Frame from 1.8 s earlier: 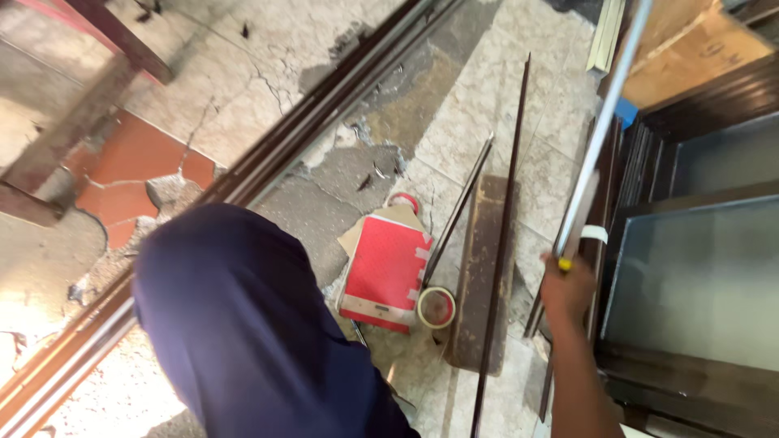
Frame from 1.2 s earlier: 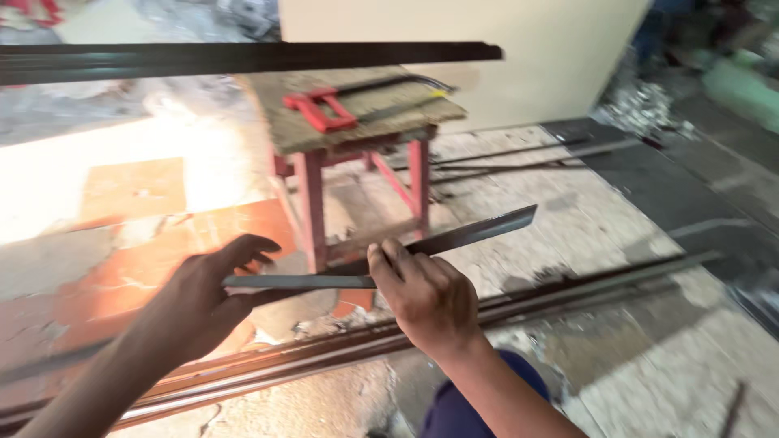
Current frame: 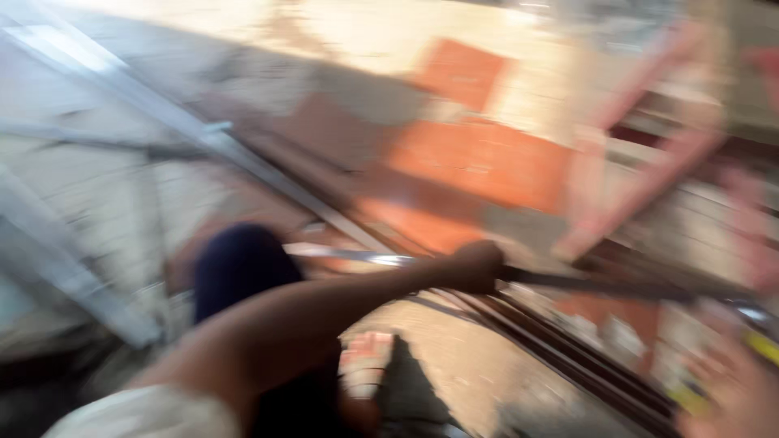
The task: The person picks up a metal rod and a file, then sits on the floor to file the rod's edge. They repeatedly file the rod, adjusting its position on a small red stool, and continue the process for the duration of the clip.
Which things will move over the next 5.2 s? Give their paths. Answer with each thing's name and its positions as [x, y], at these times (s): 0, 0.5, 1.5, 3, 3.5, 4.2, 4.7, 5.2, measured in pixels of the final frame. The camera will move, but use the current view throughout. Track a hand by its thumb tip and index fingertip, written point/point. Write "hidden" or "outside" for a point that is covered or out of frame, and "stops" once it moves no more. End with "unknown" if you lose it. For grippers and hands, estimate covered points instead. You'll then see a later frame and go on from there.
long thin metal rod: [517, 276] [471, 247] [420, 238] [407, 250] [412, 211] [404, 224] [397, 242] [397, 248]
flat file with yellow and black handle: [749, 335] [708, 306] [624, 246] [593, 243] [582, 204] [587, 216] [585, 243] [573, 247]
left hand: [494, 290]/[491, 282] [611, 272]/[620, 264] [548, 225]/[548, 219] [555, 227]/[548, 230] [550, 202]/[543, 207] [550, 218]/[544, 225] [545, 236]/[540, 238] [548, 243]/[543, 244]

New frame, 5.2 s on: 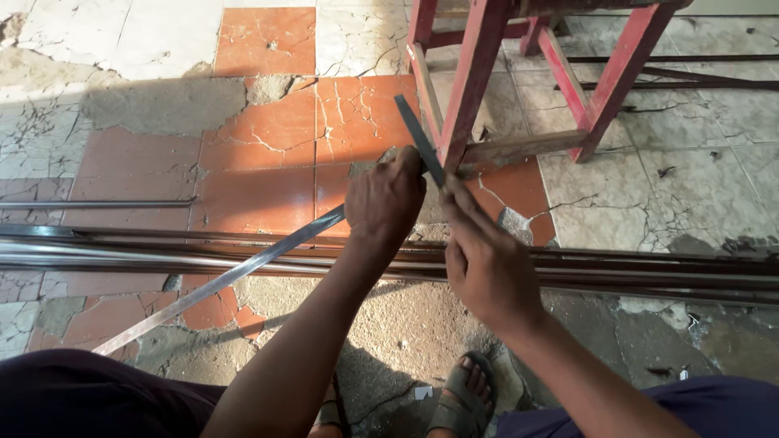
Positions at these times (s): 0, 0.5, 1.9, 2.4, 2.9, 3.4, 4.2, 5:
long thin metal rod: [268, 255] [276, 258] [391, 105] [192, 259] [235, 218] [248, 204] [232, 235] [229, 244]
flat file with yellow and black handle: [430, 161] [432, 161] [436, 137] [423, 105] [433, 88] [418, 91] [428, 128] [445, 123]
left hand: [413, 169]/[410, 173] [422, 169]/[421, 175] [389, 114]/[386, 151] [406, 119]/[407, 128] [380, 112]/[385, 122] [380, 109]/[383, 120] [387, 145]/[391, 153] [397, 154]/[399, 163]
right hand: [456, 230]/[449, 184] [458, 226]/[450, 178] [458, 213]/[458, 153] [438, 190]/[436, 132] [450, 154]/[451, 109] [431, 128]/[430, 98] [448, 186]/[443, 149] [460, 187]/[458, 147]

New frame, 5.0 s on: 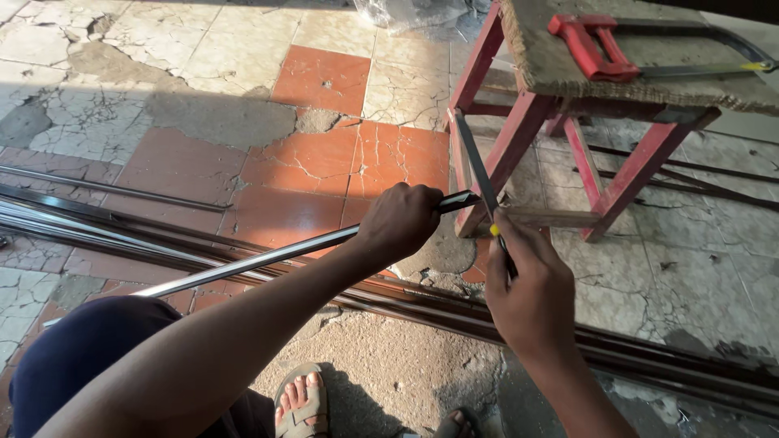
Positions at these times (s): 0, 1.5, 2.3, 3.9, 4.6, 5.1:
long thin metal rod: [268, 258] [260, 264] [264, 269] [439, 206] [295, 184] [271, 82]
flat file with yellow and black handle: [487, 195] [476, 219] [476, 212] [480, 212] [504, 165] [533, 78]
left hand: [433, 208]/[432, 216] [424, 209]/[425, 231] [431, 219]/[428, 238] [418, 212]/[412, 232] [435, 159]/[425, 179] [391, 39]/[391, 57]
right hand: [491, 250]/[494, 216] [490, 267]/[492, 232] [487, 263]/[488, 229] [495, 268]/[498, 231] [511, 226]/[517, 188] [521, 78]/[529, 75]

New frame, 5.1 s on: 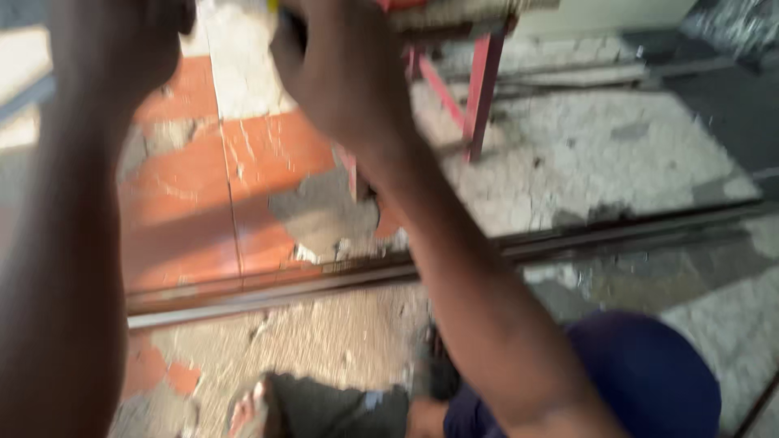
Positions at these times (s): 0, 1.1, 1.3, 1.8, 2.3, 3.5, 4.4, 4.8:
long thin metal rod: [27, 97] [85, 243] [118, 220] [142, 229] [143, 227] [155, 242] [184, 236] [190, 228]
flat file with yellow and black handle: [282, 12] [261, 107] [277, 111] [288, 127] [290, 125] [310, 150] [317, 137] [318, 134]
left hand: [157, 14]/[170, 35] [222, 138]/[223, 154] [237, 148]/[235, 163] [268, 149]/[272, 152] [276, 139]/[278, 143] [301, 145]/[299, 151] [296, 143]/[303, 148] [302, 139]/[307, 141]
right hand: [270, 15]/[279, 11] [290, 143]/[279, 122] [306, 149]/[296, 122] [309, 159]/[304, 135] [312, 157]/[304, 133] [313, 159]/[300, 136] [325, 169]/[320, 143] [326, 164]/[321, 137]

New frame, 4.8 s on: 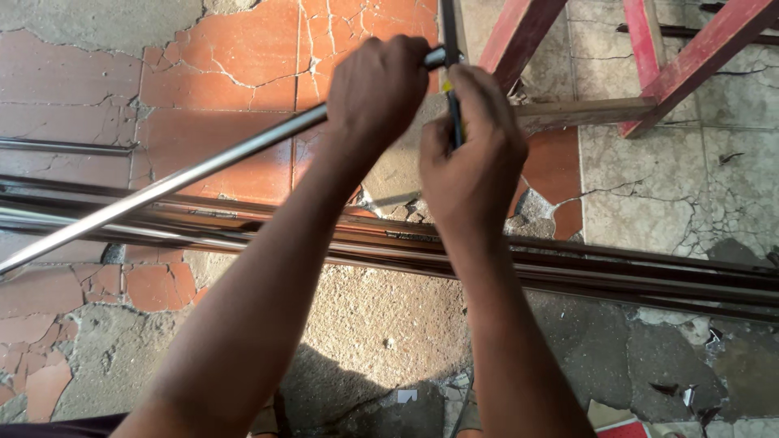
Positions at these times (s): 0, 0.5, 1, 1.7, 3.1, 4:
long thin metal rod: [231, 156] [231, 154] [237, 169] [183, 177] hidden outside
flat file with yellow and black handle: [450, 61] [430, 69] [468, 71] outside hidden hidden
left hand: [415, 53]/[420, 57] [428, 53]/[425, 52] [420, 77]/[425, 84] [433, 44]/[433, 58] unknown
right hand: [446, 117]/[455, 68] [438, 117]/[447, 67] [461, 117]/[471, 74] [483, 37]/outside unknown

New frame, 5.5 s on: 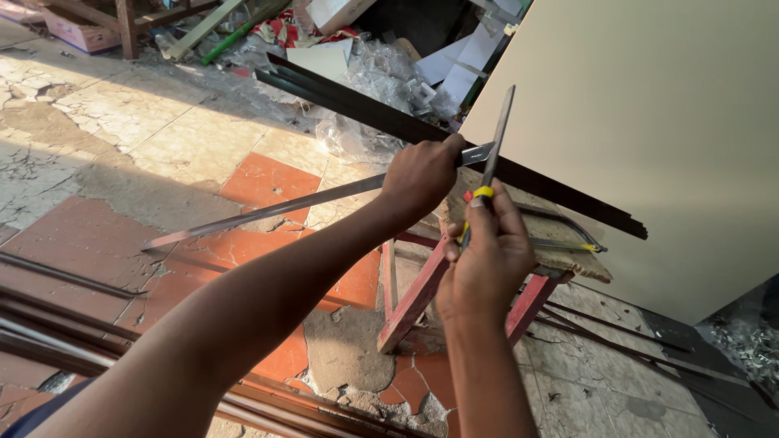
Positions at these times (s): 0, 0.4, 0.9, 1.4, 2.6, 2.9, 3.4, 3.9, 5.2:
long thin metal rod: [323, 197] [310, 211] [316, 222] [334, 212] [313, 217] [316, 209] [256, 198] [245, 190] [269, 206]
flat file with yellow and black handle: [489, 170] [497, 169] [510, 168] [505, 175] [489, 192] [483, 194] [467, 182] [483, 192] [576, 316]
left hand: [450, 157]/[453, 154] [460, 162]/[461, 162] [463, 166]/[467, 165] [473, 163]/[479, 149] [466, 170]/[467, 165] [459, 168]/[463, 165] [429, 163]/[433, 160] [439, 174]/[441, 175] [416, 259]/[410, 253]
right hand: [480, 199]/[488, 176] [485, 197]/[496, 174] [490, 195]/[499, 172] [496, 203]/[509, 178] [473, 211]/[493, 183] [471, 213]/[487, 185] [481, 231]/[482, 202] [482, 234]/[485, 210] [556, 311]/[550, 317]

